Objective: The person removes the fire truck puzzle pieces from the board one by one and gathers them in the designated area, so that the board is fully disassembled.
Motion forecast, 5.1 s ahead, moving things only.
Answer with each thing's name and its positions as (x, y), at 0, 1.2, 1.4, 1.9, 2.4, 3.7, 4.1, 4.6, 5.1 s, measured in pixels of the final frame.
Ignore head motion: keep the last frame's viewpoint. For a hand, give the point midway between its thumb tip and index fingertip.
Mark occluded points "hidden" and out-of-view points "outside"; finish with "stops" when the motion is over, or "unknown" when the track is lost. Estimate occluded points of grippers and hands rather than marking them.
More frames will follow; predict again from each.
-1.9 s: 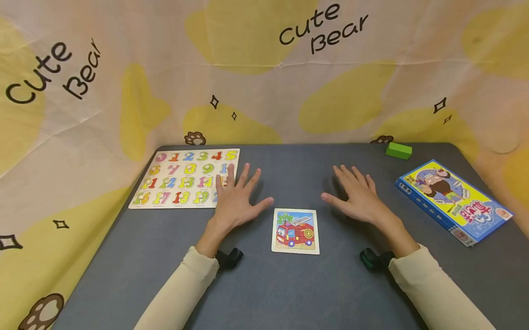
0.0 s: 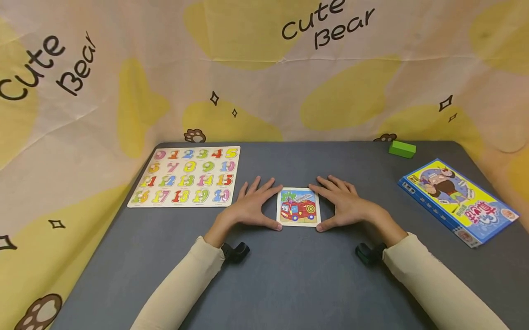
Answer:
right hand: (311, 206) (312, 205) (311, 205) (297, 192) (285, 196) stops

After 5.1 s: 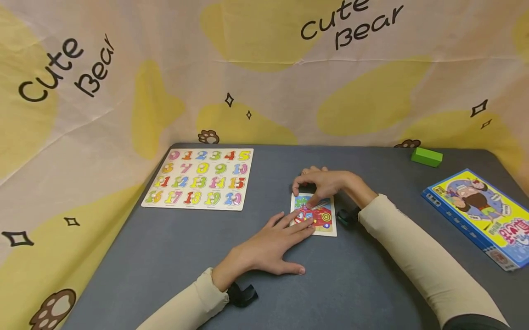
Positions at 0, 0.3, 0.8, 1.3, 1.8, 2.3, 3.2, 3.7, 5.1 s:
green and blue corner puzzle piece: (301, 202) (301, 202) (301, 202) (301, 202) (301, 202) (301, 202) (301, 202) (301, 201) (314, 177)
right hand: (299, 203) (300, 203) (301, 203) (301, 202) (297, 199) (297, 201) (298, 200) (298, 199) (311, 177)

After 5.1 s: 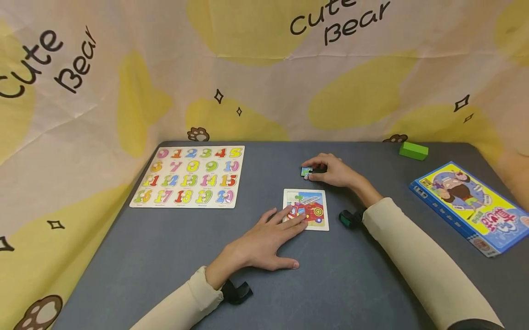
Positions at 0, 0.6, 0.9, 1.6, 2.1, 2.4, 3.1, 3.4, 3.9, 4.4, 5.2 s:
green and blue corner puzzle piece: (306, 172) (306, 162) (305, 162) (303, 156) (300, 154) stops
right hand: (302, 173) (302, 162) (304, 161) (302, 155) (300, 153) (300, 152) (302, 156) (306, 179) (301, 198) stops

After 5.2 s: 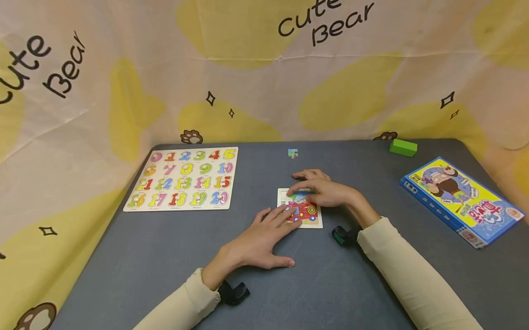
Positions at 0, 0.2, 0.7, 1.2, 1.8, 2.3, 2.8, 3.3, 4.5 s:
blue puzzle piece with green tab: (298, 197) (298, 197) (298, 196) (298, 195) (298, 195) (297, 195) (301, 186) (309, 170) (311, 156)
right hand: (296, 196) (296, 196) (296, 196) (294, 196) (294, 196) (294, 196) (297, 187) (306, 170) (309, 155)

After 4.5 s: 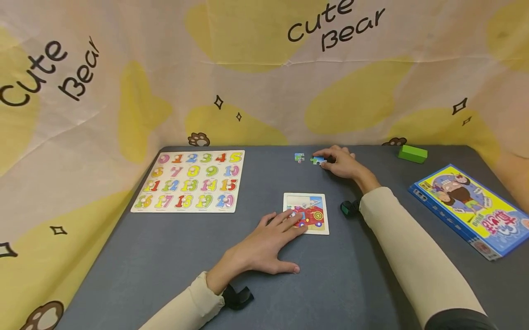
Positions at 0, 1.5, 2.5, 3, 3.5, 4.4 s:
right hand: (315, 159) (318, 155) (320, 155) (323, 163) (314, 196) (313, 209)

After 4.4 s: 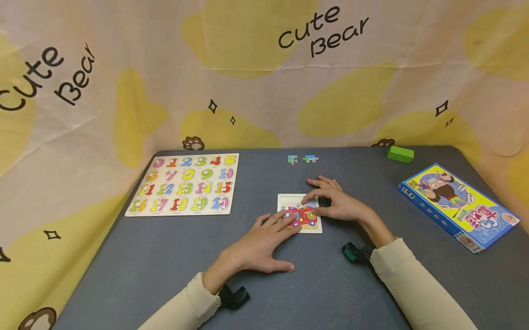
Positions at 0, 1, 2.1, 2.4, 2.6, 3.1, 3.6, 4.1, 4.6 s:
blue corner puzzle piece with ladder: (311, 203) (310, 201) (316, 189) (325, 179) (328, 176) (329, 169) (330, 164) (329, 160) (329, 159)
right hand: (306, 209) (304, 203) (311, 189) (321, 179) (324, 176) (328, 168) (329, 163) stops

